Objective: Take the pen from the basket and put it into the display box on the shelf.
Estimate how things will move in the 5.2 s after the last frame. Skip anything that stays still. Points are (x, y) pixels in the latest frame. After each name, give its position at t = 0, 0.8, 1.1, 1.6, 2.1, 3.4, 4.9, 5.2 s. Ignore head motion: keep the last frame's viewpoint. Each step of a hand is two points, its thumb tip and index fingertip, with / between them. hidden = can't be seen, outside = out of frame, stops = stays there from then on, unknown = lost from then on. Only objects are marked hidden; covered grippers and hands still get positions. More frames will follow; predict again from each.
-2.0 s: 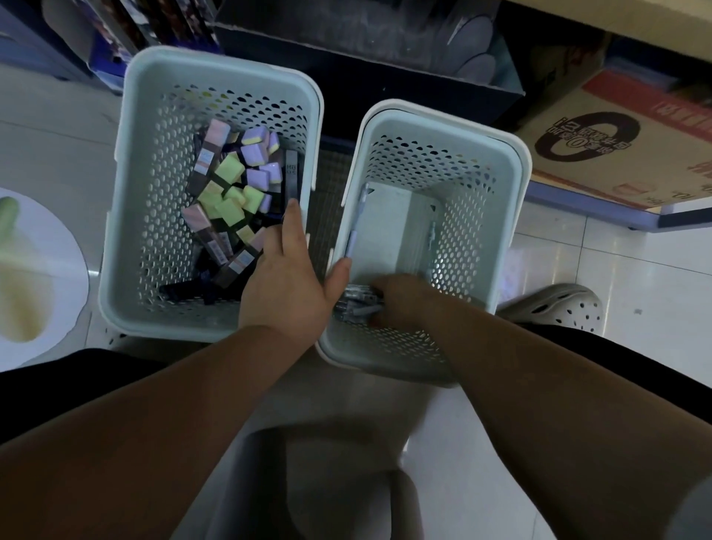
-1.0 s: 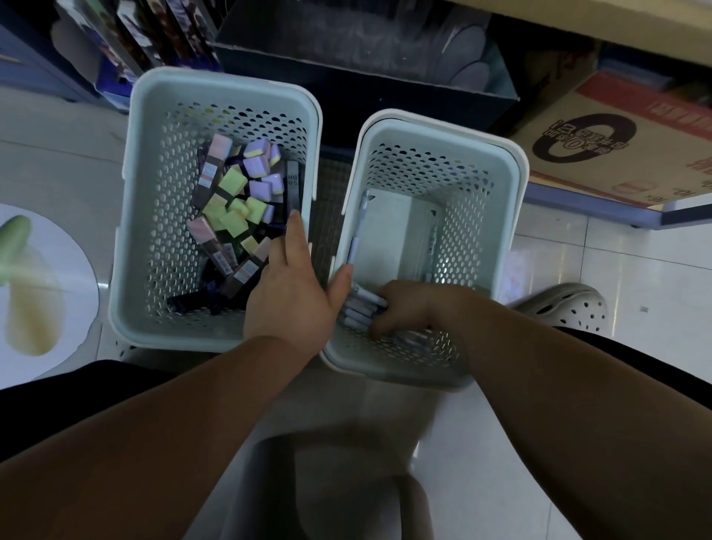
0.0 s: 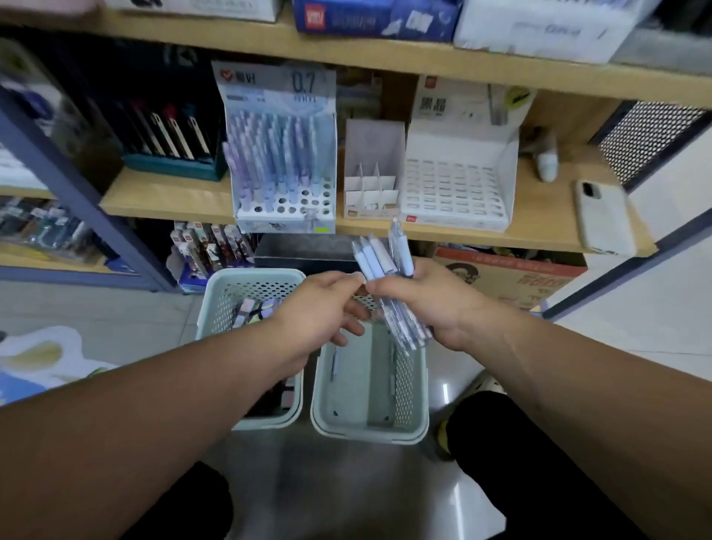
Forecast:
bunch of pastel pens: (393, 289) (456, 345) (454, 347) (449, 354) (451, 356) (364, 205) (414, 197) (414, 196)
periwinkle pen: (335, 362) hidden hidden hidden hidden (301, 219) hidden hidden
light blue pen: (393, 373) (393, 373) (393, 373) (393, 373) (396, 379) (319, 225) (285, 157) (290, 164)
left hand: (357, 276)/(366, 293) (361, 362)/(346, 363) (369, 358)/(348, 364) (386, 370)/(390, 378) (409, 377)/(403, 386) (337, 209)/(321, 220) (301, 143)/(297, 157) (304, 149)/(300, 160)
right hand: (369, 289)/(366, 283) (440, 337)/(441, 337) (439, 341)/(440, 340) (432, 344)/(433, 345) (435, 343)/(435, 346) (322, 173)/(340, 193) (380, 184)/(387, 191) (380, 181)/(387, 187)

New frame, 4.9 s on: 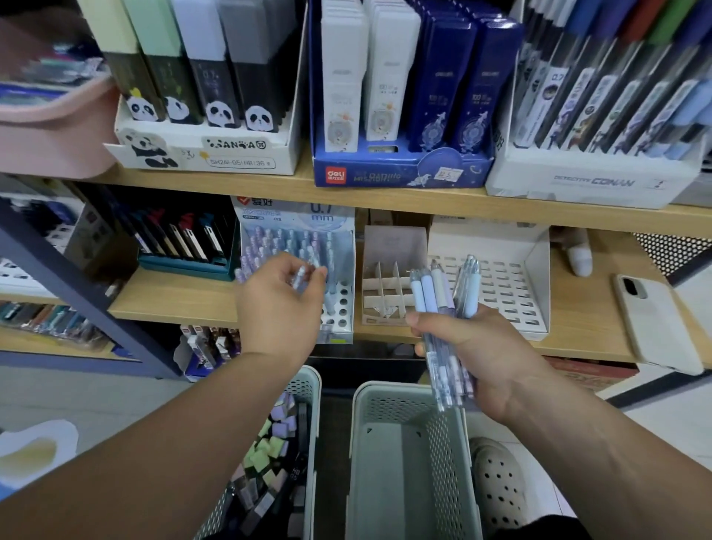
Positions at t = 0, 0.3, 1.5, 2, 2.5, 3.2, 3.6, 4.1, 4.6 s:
bunch of pastel pens: (444, 332) (445, 332) (429, 336) (409, 345) (411, 344) (430, 340) (423, 343) (378, 374) (391, 343)
periwinkle pen: hidden hidden (307, 344) (271, 340) (272, 298) (296, 287) hidden hidden hidden
light blue pen: hidden hidden hidden hidden hidden hidden hidden (354, 381) (287, 317)
left hand: (318, 266)/(313, 281) (321, 270)/(317, 282) (298, 296)/(320, 301) (270, 289)/(294, 290) (266, 278)/(263, 285) (297, 280)/(290, 299) (321, 275)/(297, 298) (344, 333)/(344, 344) (252, 300)/(257, 305)
right hand: (405, 319)/(412, 317) (406, 318)/(413, 315) (388, 323)/(396, 314) (367, 335)/(378, 324) (369, 336)/(380, 324) (389, 331)/(392, 321) (382, 335)/(387, 325) (337, 364)/(338, 347) (348, 326)/(360, 318)

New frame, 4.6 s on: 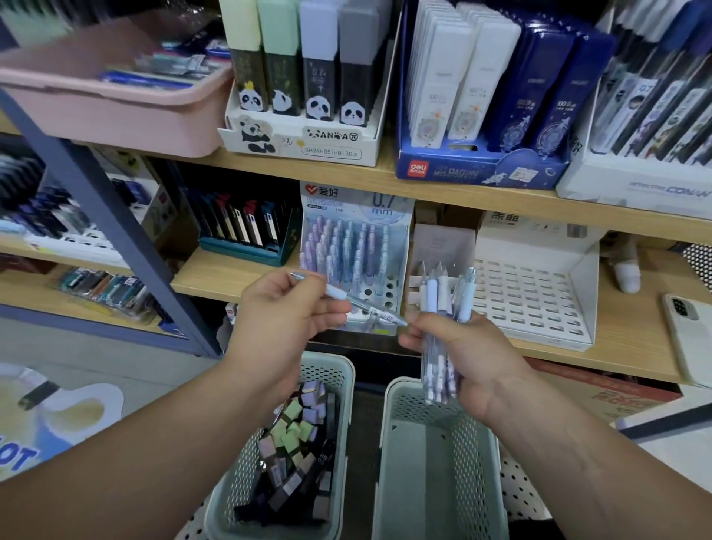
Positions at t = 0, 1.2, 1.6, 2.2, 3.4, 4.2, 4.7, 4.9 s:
bunch of pastel pens: (443, 334) (449, 319) (466, 324) (480, 330) (466, 337) (406, 359) (445, 340) (458, 333)
light blue pen: (349, 299) (331, 298) (327, 268) (359, 274) hidden hidden hidden hidden
white pen: hidden hidden hidden hidden hidden (384, 364) (367, 308) (384, 316)
left hand: (322, 280)/(327, 284) (331, 293)/(327, 295) (323, 254)/(318, 246) (352, 255)/(343, 249) (416, 274)/(397, 296) (379, 320)/(379, 325) (332, 280)/(331, 273) (338, 305)/(333, 297)
right hand: (404, 314)/(411, 309) (410, 306)/(426, 303) (428, 309)/(442, 306) (440, 314)/(453, 310) (427, 333)/(433, 321) (369, 358)/(365, 343) (406, 326)/(408, 315) (424, 317)/(429, 311)

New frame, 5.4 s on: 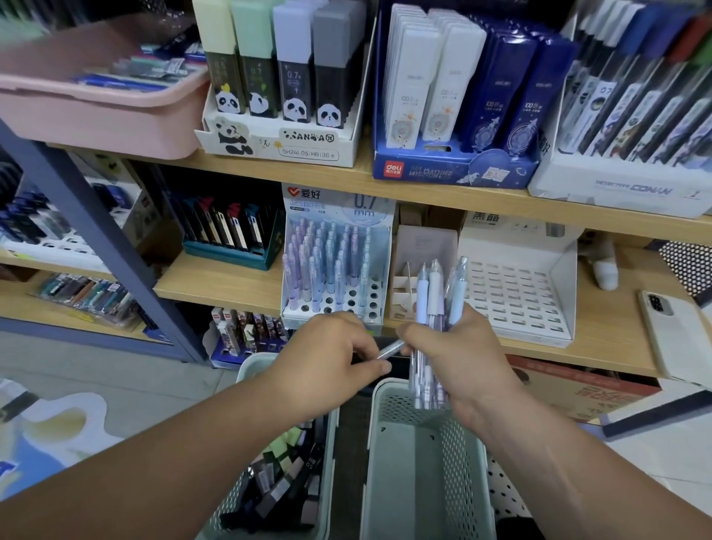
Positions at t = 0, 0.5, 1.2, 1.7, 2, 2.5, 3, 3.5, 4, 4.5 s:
bunch of pastel pens: (433, 334) (427, 327) (435, 330) (439, 331) (425, 330) (406, 348) (427, 333) (412, 332) (428, 330) (469, 337)
white pen: (384, 352) (305, 320) (289, 275) hidden hidden hidden hidden hidden hidden hidden
periwinkle pen: hidden hidden hidden hidden hidden (379, 346) (343, 311) (337, 373) (340, 339) (355, 256)
left hand: (392, 363)/(383, 366) (322, 318)/(320, 321) (296, 281)/(284, 264) (307, 276)/(297, 245) (304, 271)/(297, 234) (375, 313)/(372, 322) (320, 301)/(316, 300) (357, 359)/(363, 360) (353, 325)/(350, 326) (343, 231)/(338, 212)
right hand: (401, 335)/(410, 329) (384, 307)/(405, 306) (398, 314)/(412, 312) (398, 315)/(412, 309) (386, 320)/(392, 307) (360, 343)/(367, 323) (388, 317)/(398, 308) (372, 332)/(385, 321) (389, 316)/(397, 308) (431, 324)/(437, 322)

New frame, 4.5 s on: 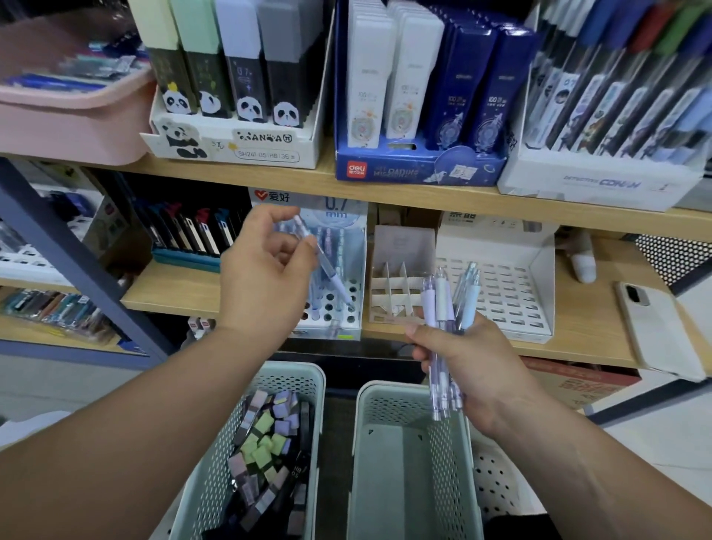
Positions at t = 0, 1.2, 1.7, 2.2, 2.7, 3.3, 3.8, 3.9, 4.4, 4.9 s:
bunch of pastel pens: (446, 340) (452, 357) (464, 361) (484, 364) (477, 365) (478, 365) (460, 357) (452, 357) (409, 362) (419, 339)
periwinkle pen: (324, 261) (328, 235) (347, 255) (345, 239) (349, 235) (347, 240) hidden hidden hidden hidden
lilac pen: hidden hidden hidden hidden hidden hidden hidden hidden (385, 362) (336, 304)
left hand: (311, 235)/(303, 216) (305, 211)/(292, 207) (344, 234)/(342, 236) (346, 230)/(345, 225) (351, 230)/(349, 232) (346, 238)/(344, 243) (359, 243)/(355, 235) (388, 259)/(392, 268) (371, 313)/(380, 324) (306, 289)/(310, 289)
right hand: (406, 328)/(414, 324) (410, 347)/(420, 338) (421, 353)/(433, 350) (443, 352)/(455, 351) (434, 352)/(444, 351) (435, 353)/(449, 353) (420, 344)/(416, 329) (412, 345)/(407, 330) (368, 350)/(364, 338) (382, 320)/(384, 317)

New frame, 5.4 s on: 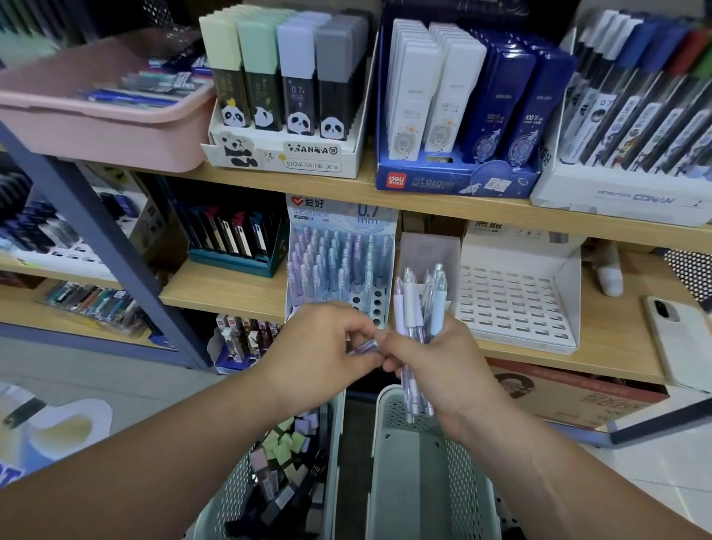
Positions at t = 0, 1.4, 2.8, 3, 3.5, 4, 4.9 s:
bunch of pastel pens: (417, 341) (486, 346) (418, 334) (435, 326) (432, 327) (446, 343) (474, 340)
lilac pen: (363, 347) (358, 268) hidden hidden hidden hidden hidden
lilac pen: hidden (470, 347) (339, 296) (343, 290) (383, 342) (390, 359) (354, 275)
left hand: (381, 357)/(382, 348) (358, 244)/(358, 232) (318, 274)/(329, 274) (319, 280)/(330, 277) (388, 351)/(395, 341) (403, 364)/(399, 354) (355, 255)/(354, 245)
right hand: (377, 333)/(397, 330) (446, 330)/(451, 332) (374, 321)/(379, 316) (393, 314)/(404, 301) (395, 339)/(400, 328) (400, 348)/(412, 342) (429, 339)/(444, 329)

